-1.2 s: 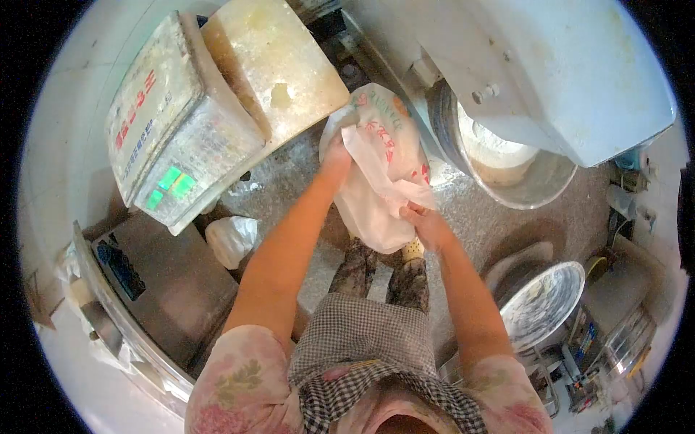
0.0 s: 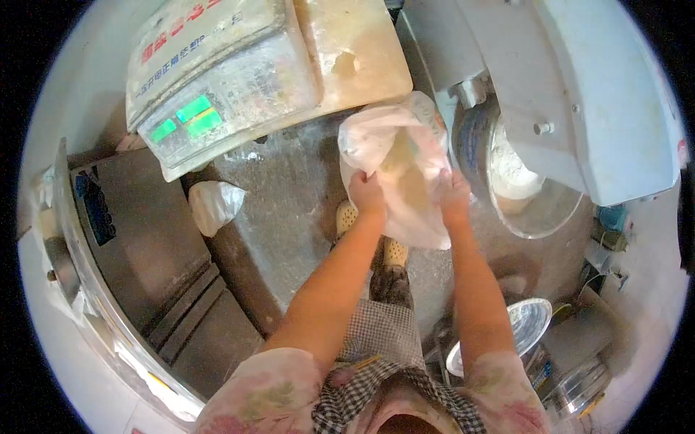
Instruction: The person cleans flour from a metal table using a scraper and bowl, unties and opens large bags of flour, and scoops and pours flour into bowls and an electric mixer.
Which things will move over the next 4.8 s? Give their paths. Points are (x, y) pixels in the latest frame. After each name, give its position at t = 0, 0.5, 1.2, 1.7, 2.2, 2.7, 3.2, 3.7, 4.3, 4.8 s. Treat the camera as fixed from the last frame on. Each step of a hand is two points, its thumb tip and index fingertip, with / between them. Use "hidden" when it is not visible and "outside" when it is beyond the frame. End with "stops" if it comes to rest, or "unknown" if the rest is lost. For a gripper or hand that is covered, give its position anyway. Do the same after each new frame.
white flour bag: (396, 168) (400, 178) (403, 193) (403, 193) (403, 193) (403, 193) (399, 186) (394, 188) (415, 187) (404, 180)
white scooping bowl: hidden hidden (120, 402) (102, 357) (178, 395) (367, 261) (355, 190) (347, 197) (394, 191) (410, 213)
left hand: (378, 169)/(373, 169) (329, 184)/(332, 181) (172, 416)/(172, 410) (123, 352)/(126, 354) (207, 360)/(205, 341) (298, 257)/(310, 243) (332, 189)/(347, 185) (335, 197)/(343, 190) (341, 198)/(356, 189) (341, 195)/(356, 187)
right hand: (442, 176)/(440, 173) (465, 170)/(472, 158) (319, 359)/(307, 337) (168, 384)/(168, 370) (232, 384)/(238, 354) (421, 256)/(432, 219) (400, 218)/(407, 184) (385, 212)/(397, 182) (419, 212)/(424, 189) (449, 237)/(445, 209)

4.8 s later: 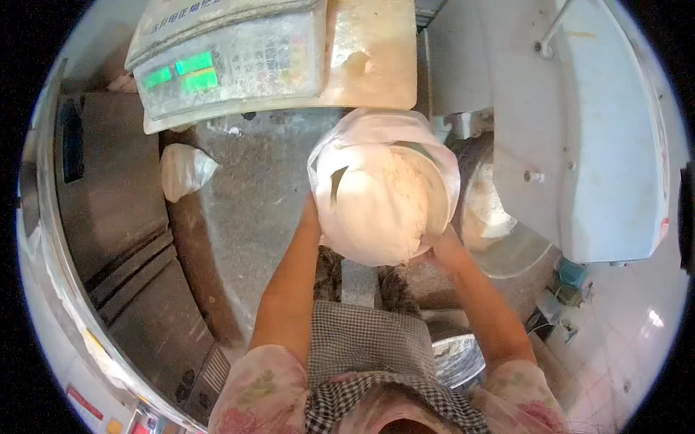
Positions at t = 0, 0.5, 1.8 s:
white flour bag: (382, 177) (383, 183) (369, 183)
white scooping bowl: (394, 204) (488, 269) (529, 241)
left hand: (317, 179)/(333, 174) (325, 187)/(334, 183) (300, 186)/(320, 182)
right hand: (420, 239)/(419, 212) (494, 298)/(488, 279) (526, 266)/(528, 253)

